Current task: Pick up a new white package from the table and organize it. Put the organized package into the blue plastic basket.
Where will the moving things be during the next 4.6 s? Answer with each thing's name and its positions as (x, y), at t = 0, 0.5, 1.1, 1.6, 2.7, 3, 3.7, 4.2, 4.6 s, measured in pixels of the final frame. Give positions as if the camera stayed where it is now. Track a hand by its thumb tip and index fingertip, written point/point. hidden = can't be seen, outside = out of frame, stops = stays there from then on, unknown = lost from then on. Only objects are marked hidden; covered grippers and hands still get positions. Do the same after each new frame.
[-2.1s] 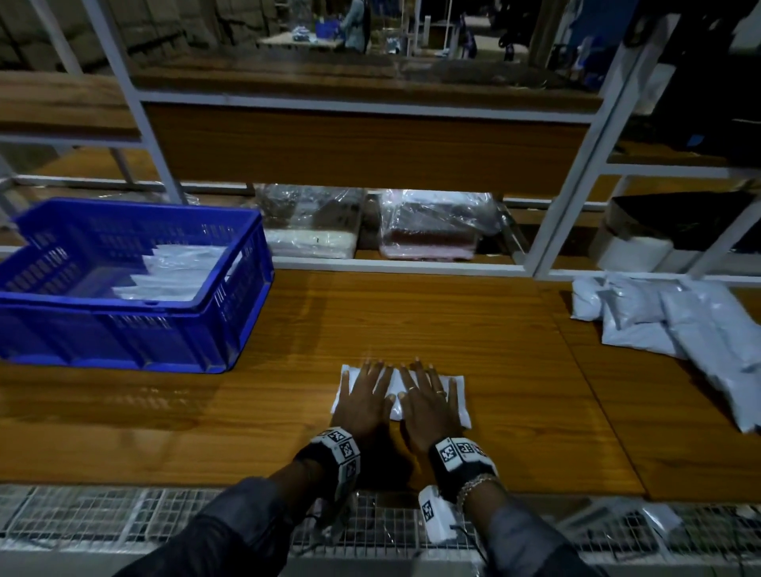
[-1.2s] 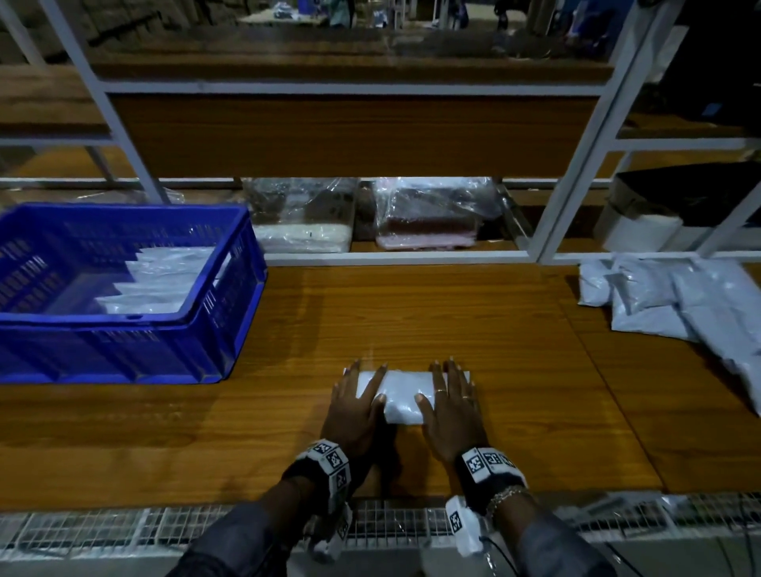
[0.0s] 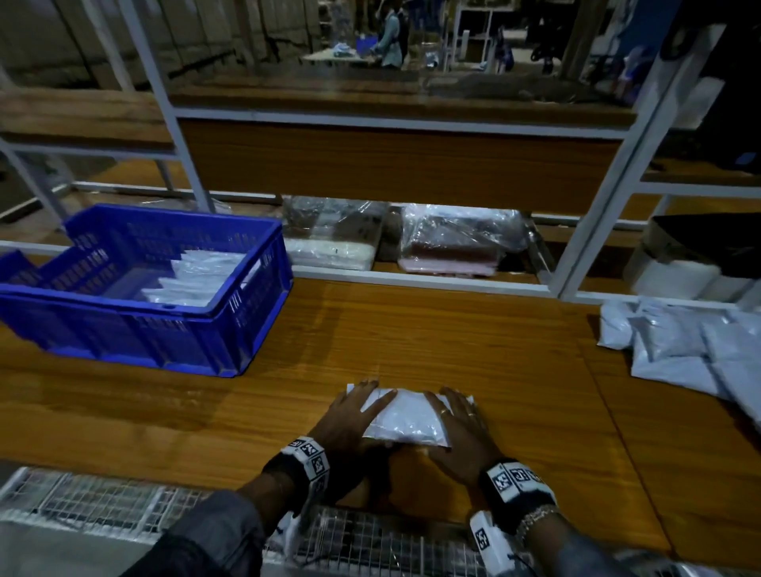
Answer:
white plastic package: (408, 416) (374, 395) (94, 330) outside (122, 223) (135, 235) (143, 254) stops
left hand: (393, 436)/(393, 388) (340, 411)/(339, 392) (38, 347)/(32, 321) outside (88, 223)/(91, 215) (100, 229)/(109, 217) (121, 244)/(134, 241) (132, 253)/(135, 247) (128, 256)/(138, 255)
right hand: (424, 445)/(429, 390) (395, 402)/(394, 386) (159, 333)/(141, 300) (41, 239)/(32, 215) (170, 231)/(174, 222) (173, 245)/(181, 237) (180, 255)/(182, 250) (159, 252)/(160, 254) (168, 260)/(172, 260)

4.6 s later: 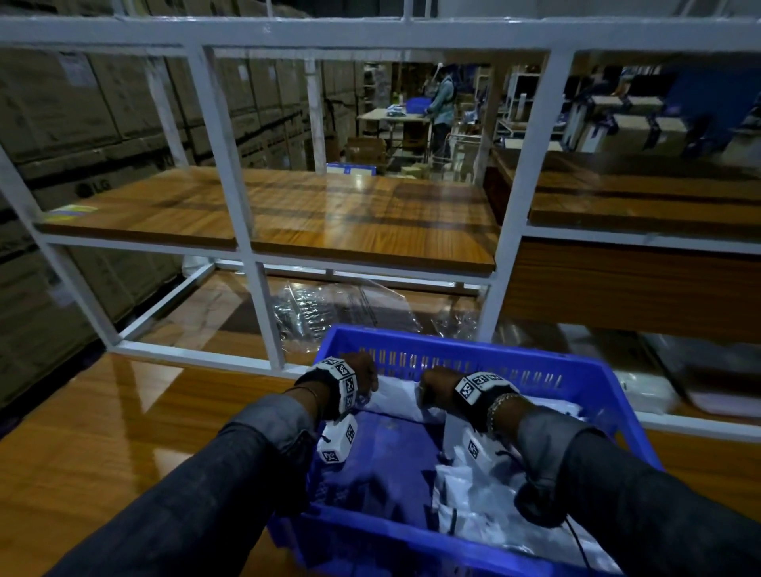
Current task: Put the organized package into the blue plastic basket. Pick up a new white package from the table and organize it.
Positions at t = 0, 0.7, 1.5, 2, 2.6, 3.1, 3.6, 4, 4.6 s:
left hand: (364, 392)/(370, 388) (414, 359)/(408, 360) outside outside outside outside outside outside outside
right hand: (430, 405)/(434, 405) (451, 350)/(452, 352) outside outside outside outside outside outside outside

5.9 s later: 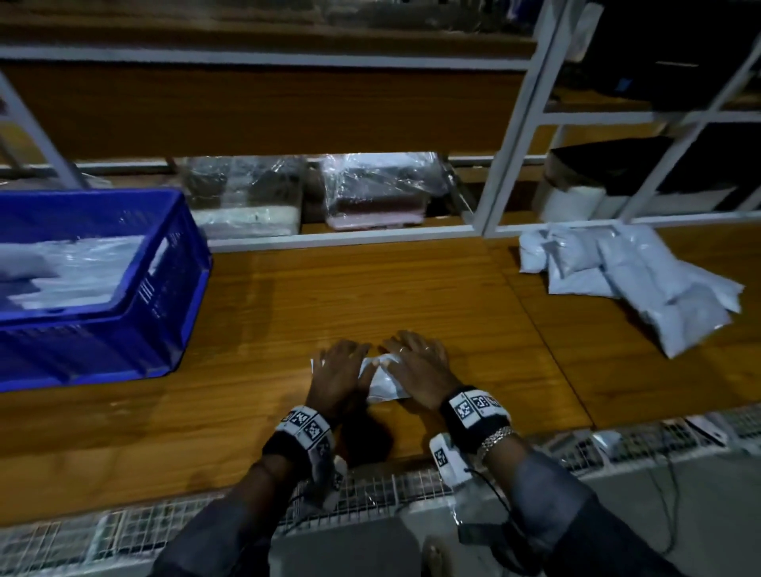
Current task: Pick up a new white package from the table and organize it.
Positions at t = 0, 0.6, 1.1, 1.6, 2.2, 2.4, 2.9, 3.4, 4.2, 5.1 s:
left hand: (376, 363)/(372, 350) (382, 377)/(367, 358) (353, 369)/(338, 347) (366, 369)/(361, 360) (370, 371)/(355, 364) (367, 371)/(349, 355) (368, 370)/(355, 364) (374, 372)/(365, 361) (347, 370)/(333, 360) (376, 367)/(373, 352)
right hand: (387, 360)/(384, 341) (384, 366)/(388, 350) (399, 360)/(420, 336) (379, 370)/(377, 342) (386, 367)/(392, 338) (392, 369)/(411, 339) (395, 365)/(404, 337) (390, 365)/(390, 342) (422, 356)/(432, 336) (387, 356)/(378, 336)

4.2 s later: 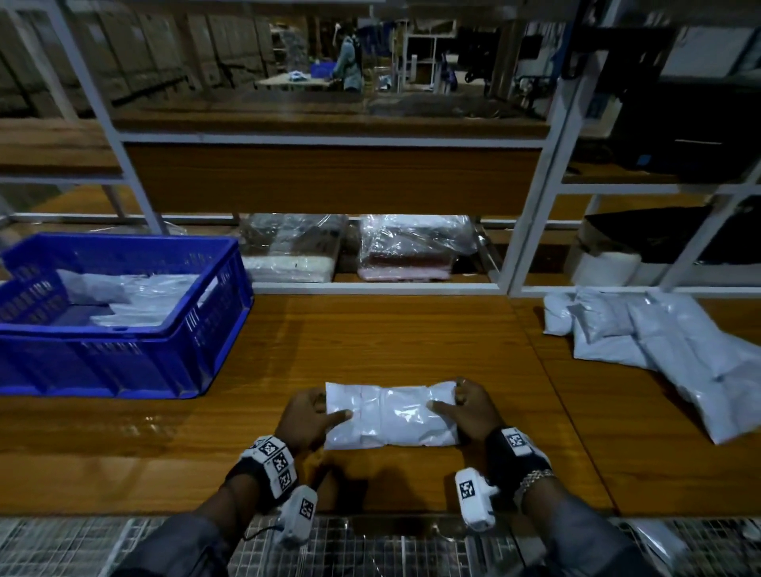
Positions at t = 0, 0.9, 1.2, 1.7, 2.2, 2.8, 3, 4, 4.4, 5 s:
left hand: (352, 412)/(341, 400) (383, 413)/(383, 399) (375, 403)/(358, 396) (377, 398)/(362, 372) (385, 420)/(381, 399) (387, 413)/(374, 396) (378, 404)/(370, 389) (407, 419)/(410, 395) (388, 401)/(386, 374) (391, 418)/(386, 385)
right hand: (428, 407)/(441, 388) (394, 403)/(389, 383) (412, 410)/(425, 380) (417, 407)/(420, 381) (394, 416)/(395, 395) (401, 410)/(418, 389) (403, 406)/(413, 381) (411, 400)/(426, 385) (408, 412)/(406, 387) (394, 423)/(401, 389)

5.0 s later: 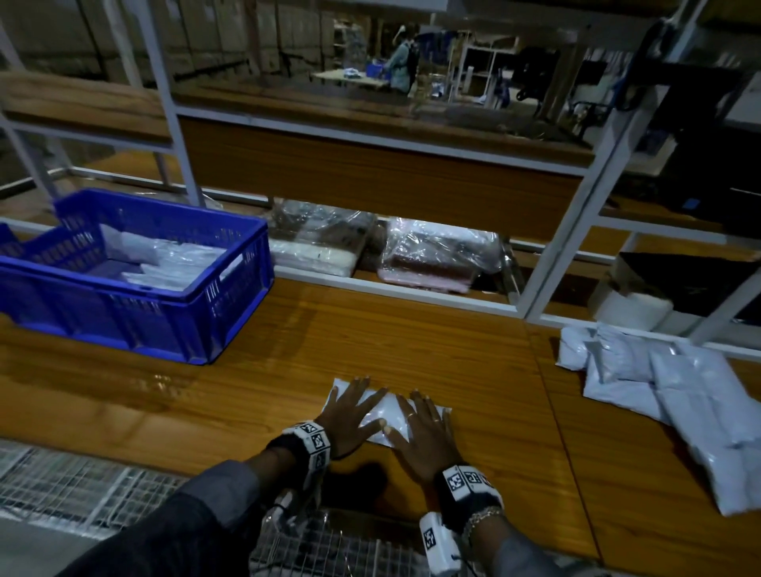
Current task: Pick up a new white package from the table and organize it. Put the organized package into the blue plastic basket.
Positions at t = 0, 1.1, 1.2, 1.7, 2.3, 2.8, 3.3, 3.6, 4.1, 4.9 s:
white plastic package: (388, 416) (261, 362) (220, 343) (78, 259) (72, 187) (103, 213) (113, 227) (124, 242) (132, 253) (128, 255)
left hand: (384, 420)/(386, 386) (225, 358)/(213, 352) (181, 335)/(169, 329) (18, 257)/(21, 241) (21, 180)/(19, 174) (66, 208)/(50, 202) (73, 225)/(73, 206) (88, 233)/(95, 225) (95, 250)/(97, 240) (96, 188)/(93, 189)
right hand: (387, 425)/(400, 393) (285, 360)/(307, 353) (247, 341)/(272, 335) (92, 268)/(137, 253) (115, 192)/(127, 173) (136, 205)/(146, 190) (139, 226)/(149, 216) (151, 240)/(159, 231) (163, 253)/(166, 248) (101, 201)/(111, 204)

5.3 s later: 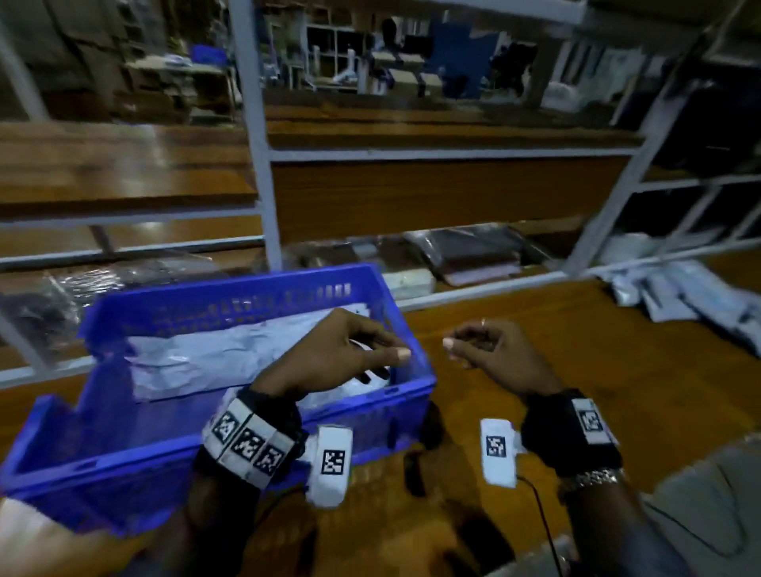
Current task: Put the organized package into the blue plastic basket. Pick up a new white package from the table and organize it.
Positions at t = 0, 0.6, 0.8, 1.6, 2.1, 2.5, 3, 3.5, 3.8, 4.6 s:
white plastic package: hidden outside outside outside outside (758, 317) outside (601, 341) (585, 403) (576, 402)
left hand: (404, 353)/(403, 352) (658, 400)/(651, 400) (714, 407)/(702, 406) (751, 327)/(748, 327) outside/(742, 329) (724, 334)/(709, 331) (707, 324)/(698, 319) (629, 373)/(617, 369) (605, 427)/(591, 415) (574, 391)/(552, 394)
right hand: (447, 344)/(445, 341) (710, 443)/(707, 440) (756, 454)/(753, 449) outside outside (738, 319)/outside outside (647, 374)/(625, 338) (632, 423)/(594, 390) (609, 398)/(582, 376)

